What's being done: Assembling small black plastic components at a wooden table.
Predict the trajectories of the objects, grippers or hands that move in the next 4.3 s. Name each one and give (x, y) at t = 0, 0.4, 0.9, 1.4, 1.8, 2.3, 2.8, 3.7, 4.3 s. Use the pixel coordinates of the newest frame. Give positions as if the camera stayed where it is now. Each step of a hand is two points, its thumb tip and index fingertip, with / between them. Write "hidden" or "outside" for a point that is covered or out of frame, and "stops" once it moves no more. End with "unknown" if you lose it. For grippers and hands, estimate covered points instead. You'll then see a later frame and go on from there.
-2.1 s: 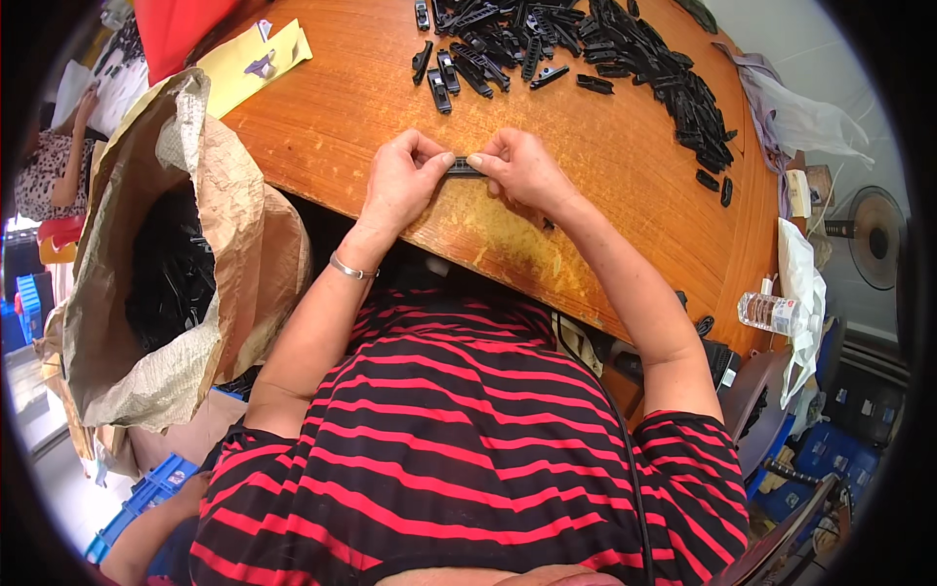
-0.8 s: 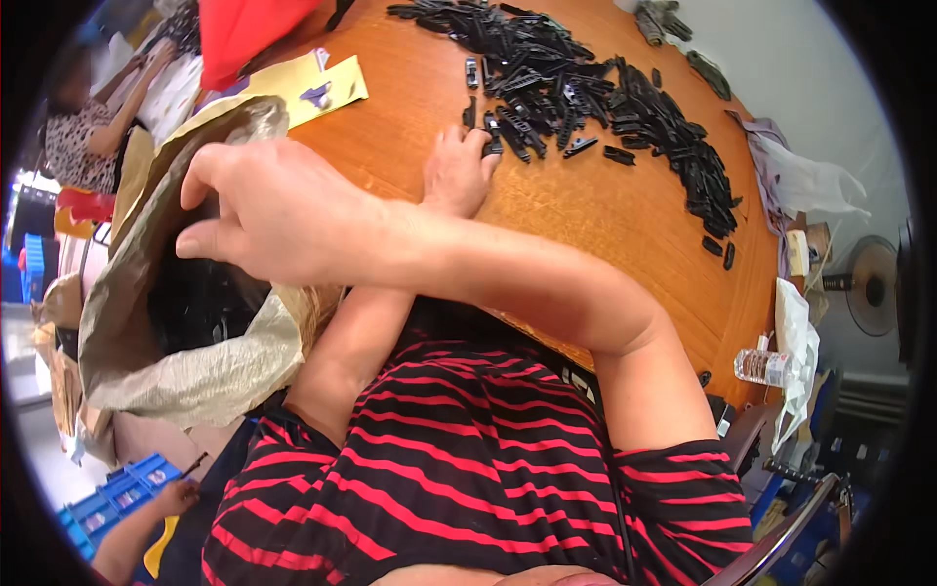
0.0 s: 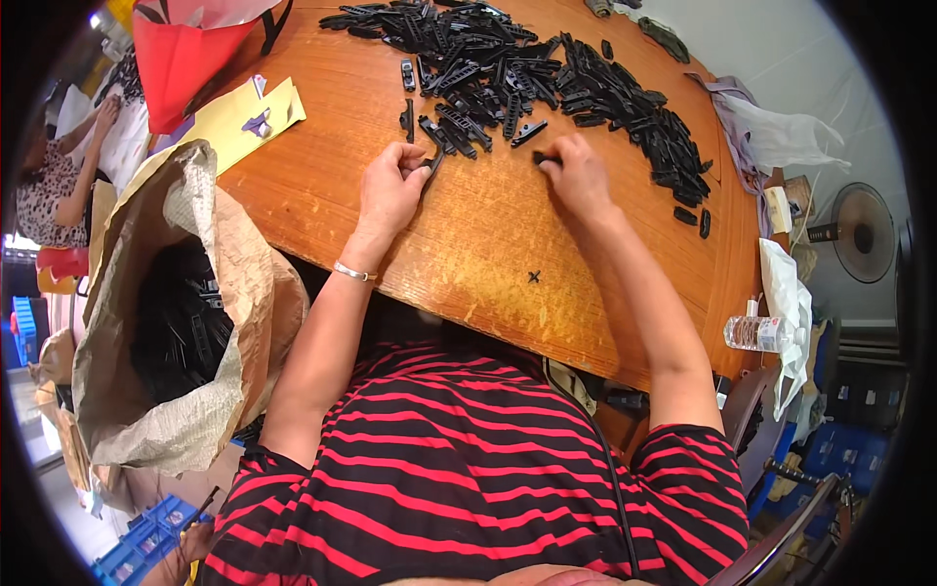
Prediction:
long black toothed clip piece: (432, 166) (424, 182) (448, 207) (450, 209) (438, 211) hidden hidden hidden hidden
short black plastic cover: (548, 157) (444, 210) (450, 214) (452, 216) (445, 216) hidden hidden hidden hidden
short black plastic cover: (685, 215) (685, 215) (685, 215) (685, 215) (685, 215) (685, 215) (664, 189) (596, 193) (592, 201)
left hand: (425, 168)/(420, 154) (420, 174)/(426, 167) (439, 183)/(436, 187) (442, 191)/(430, 194) (429, 191)/(419, 187) (419, 184)/(417, 187) (479, 150)/(461, 97) (458, 140)/(450, 109) (450, 163)/(441, 116)
right hand: (542, 163)/(549, 152) (452, 204)/(455, 191) (466, 199)/(477, 206) (458, 208)/(474, 213) (463, 203)/(470, 208) (167, 305)/(159, 263) (655, 186)/(660, 173) (667, 182)/(671, 157) (602, 191)/(601, 184)

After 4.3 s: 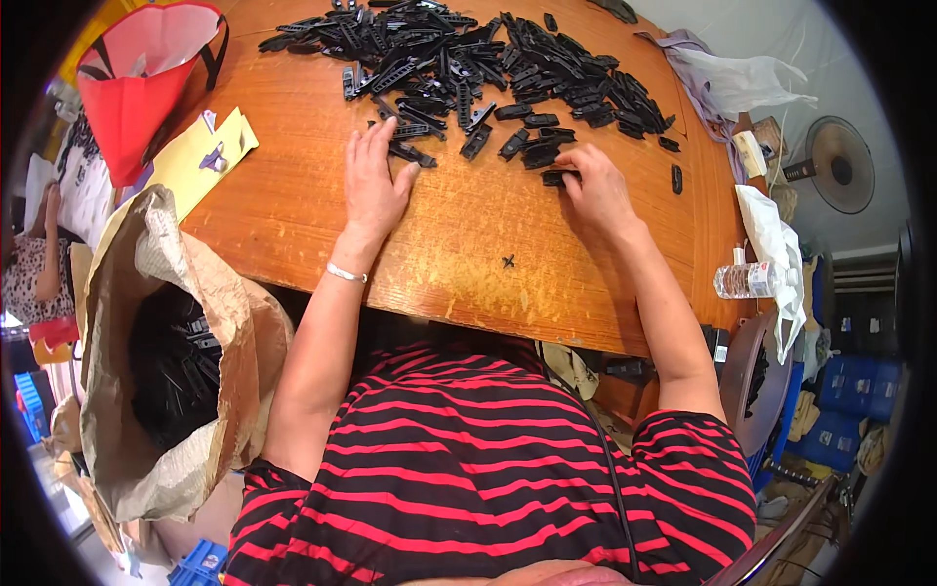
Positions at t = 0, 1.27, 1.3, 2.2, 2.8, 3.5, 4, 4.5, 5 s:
long black toothed clip piece: (411, 154) (425, 216) (428, 215) (426, 220) (326, 289) hidden hidden hidden hidden
short black plastic cover: (559, 177) (434, 225) (433, 224) (429, 224) (353, 278) hidden hidden hidden hidden
long black toothed clip piece: hidden (353, 201) (353, 201) (353, 201) (353, 201) (346, 210) (368, 209) (434, 217) (430, 219)
short black plastic cover: (514, 144) (514, 144) (514, 144) (514, 144) (514, 144) (478, 144) (421, 229) (434, 230) (431, 229)
left hand: (409, 164)/(392, 119) (409, 208)/(411, 199) (411, 210)/(410, 204) (413, 214)/(394, 211) (306, 324)/(290, 323) (355, 234)/(343, 216) (354, 223)/(347, 220) (419, 217)/(415, 217) (417, 216)/(404, 218)
right hand: (567, 166)/(566, 159) (446, 209)/(442, 198) (447, 211)/(447, 207) (436, 215)/(453, 216) (475, 192)/(476, 200) (491, 144)/(487, 130) (443, 233)/(450, 220) (449, 205)/(452, 205) (440, 210)/(451, 213)

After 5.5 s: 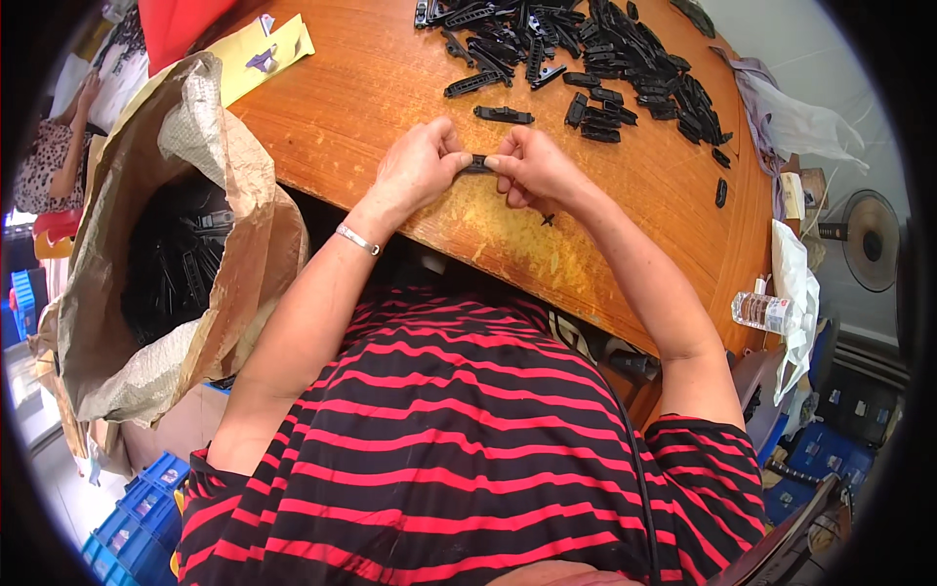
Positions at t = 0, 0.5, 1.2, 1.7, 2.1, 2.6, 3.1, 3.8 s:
long black toothed clip piece: (477, 161) (478, 153) (479, 171) (154, 218) hidden hidden hidden hidden
short black plastic cover: (477, 168) (477, 162) (479, 177) (148, 222) hidden hidden hidden hidden
long black toothed clip piece: (504, 114) (504, 114) (504, 114) (504, 114) (508, 118) (500, 123) (494, 121) (490, 146)
short black plastic cover: (577, 110) (577, 110) (577, 110) (577, 110) (577, 110) (563, 139) (534, 145) (489, 154)
left hand: (466, 159)/(446, 153) (461, 149)/(438, 133) (473, 183)/(468, 163) (473, 160)/(469, 151) (503, 123)/(507, 107) (489, 130)/(490, 117) (486, 123)/(485, 114) (480, 132)/(466, 133)
right hand: (487, 154)/(503, 159) (488, 157)/(500, 161) (497, 181)/(499, 161) (214, 208)/(183, 152) (510, 122)/(511, 104) (574, 146)/(583, 136) (518, 126)/(507, 127) (499, 141)/(513, 151)

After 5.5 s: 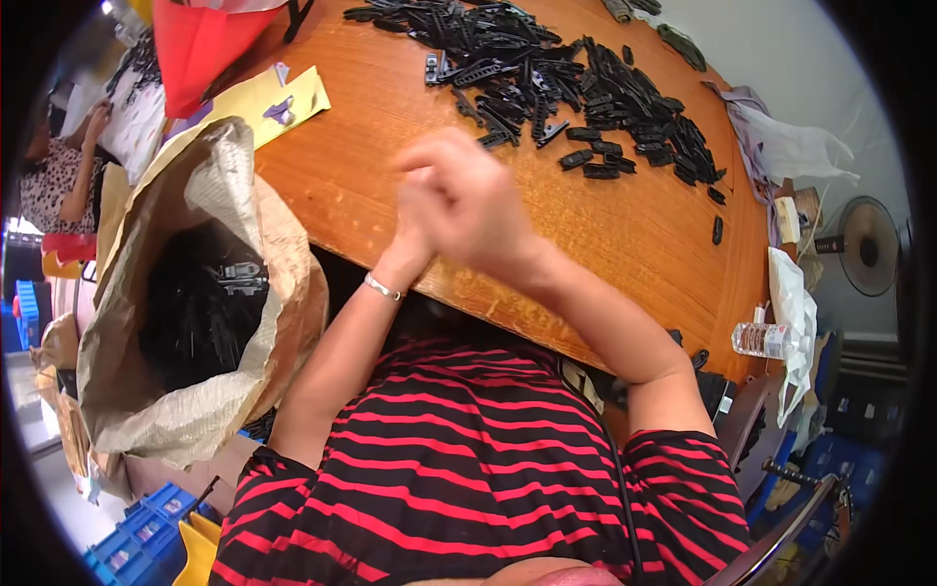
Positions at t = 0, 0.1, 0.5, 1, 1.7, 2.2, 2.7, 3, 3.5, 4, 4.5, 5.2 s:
long black toothed clip piece: (493, 139) (493, 139) (484, 150) (470, 155) (507, 187) (503, 192) (503, 197) (500, 192) (486, 197) hidden hidden hidden
short black plastic cover: (600, 171) (600, 171) (596, 169) (489, 193) (498, 200) (498, 201) (498, 203) (500, 199) (497, 202) hidden hidden hidden
long black toothed clip piece: hidden hidden (467, 108) (467, 108) (467, 108) (467, 108) (467, 108) (467, 108) (467, 108) (467, 108) (461, 103) (448, 150)
short black plastic cover: (575, 158) (575, 158) (575, 158) (575, 158) (575, 158) (575, 158) (575, 158) (575, 158) (575, 158) (575, 158) (570, 156) (513, 176)
left hand: (470, 182)/(466, 168) (470, 168)/(460, 147) (477, 160)/(468, 146) (471, 157)/(462, 149) (494, 173)/(484, 172) (489, 179)/(474, 181) (487, 181)/(474, 166) (497, 202)/(487, 194) (491, 205)/(487, 191) (468, 185)/(462, 166) (455, 113)/(465, 97) (444, 157)/(437, 147)
right hand: (410, 186)/(407, 166) (483, 171)/(481, 157) (586, 178)/(592, 164) (479, 203)/(498, 188) (518, 184)/(519, 191) (511, 188)/(520, 196) (508, 192)/(519, 199) (525, 196)/(533, 192) (514, 204)/(515, 189) (260, 275)/(236, 237) (587, 159)/(590, 147) (527, 184)/(521, 169)

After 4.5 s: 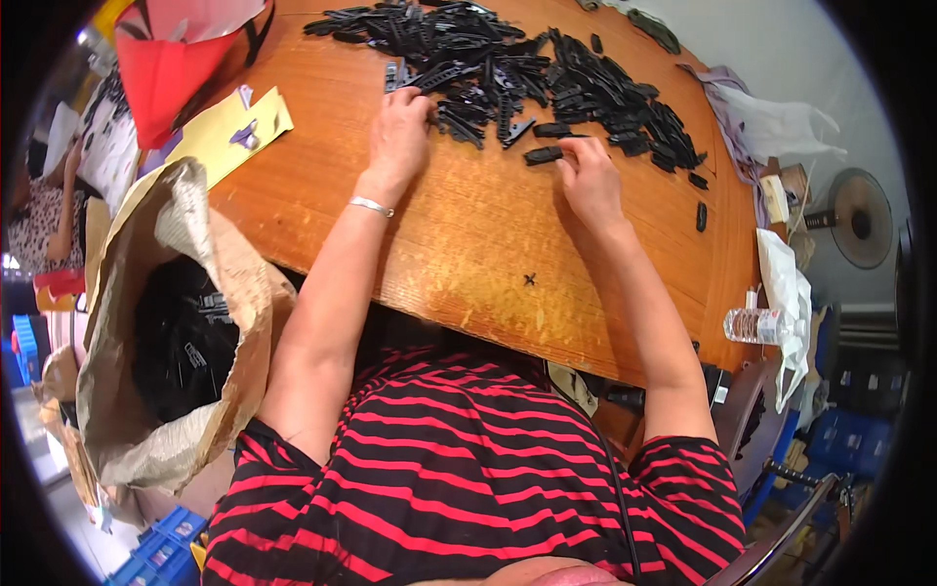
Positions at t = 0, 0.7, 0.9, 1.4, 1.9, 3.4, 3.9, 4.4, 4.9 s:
long black toothed clip piece: (427, 110) (417, 159) (411, 163) (447, 185) (456, 197) (416, 126) hidden hidden hidden
short black plastic cover: (543, 155) (485, 180) (451, 202) (452, 204) (453, 207) (418, 131) hidden hidden hidden
short black plastic cover: hidden (576, 143) (576, 143) (576, 143) (576, 143) (576, 143) (576, 143) (582, 150) (460, 199)
left hand: (423, 120)/(432, 102) (414, 166)/(406, 156) (410, 174)/(404, 158) (453, 171)/(442, 170) (443, 184)/(432, 185) (417, 181)/(418, 172) (434, 155)/(432, 128) (453, 148)/(448, 135) (439, 156)/(436, 144)
right hand: (561, 157)/(564, 144) (500, 188)/(493, 173) (462, 195)/(460, 188) (464, 187)/(459, 188) (468, 184)/(477, 195) (432, 148)/(437, 135) (381, 167)/(381, 153) (578, 156)/(587, 142) (460, 203)/(468, 187)

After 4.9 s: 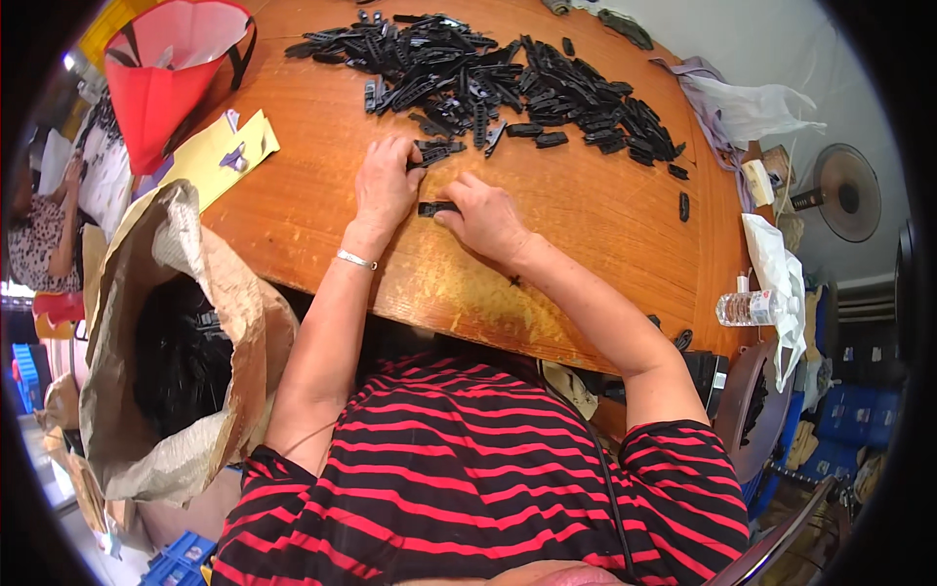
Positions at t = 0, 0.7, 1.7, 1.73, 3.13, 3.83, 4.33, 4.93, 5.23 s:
long black toothed clip piece: (425, 158) (439, 199) (435, 207) (434, 210) hidden hidden hidden hidden hidden
long black toothed clip piece: (444, 146) (444, 146) (444, 146) (444, 146) (438, 146) (423, 169) (438, 193) (457, 198) (460, 200)
short black plastic cover: (550, 139) (550, 139) (550, 139) (550, 139) (545, 137) (483, 189) (471, 197) (456, 209) (458, 210)
left hand: (416, 169)/(412, 158) (422, 196)/(415, 195) (419, 200)/(404, 191) (421, 203)/(406, 193) (426, 152)/(426, 136) (416, 175)/(413, 156) (435, 198)/(430, 182) (447, 180)/(439, 178) (446, 185)/(433, 187)
right hand: (440, 213)/(446, 197) (458, 191)/(461, 199) (446, 209)/(464, 214) (446, 213)/(463, 216) (524, 161)/(525, 149) (488, 183)/(488, 187) (468, 179)/(473, 184) (466, 194)/(478, 205) (465, 198)/(478, 206)

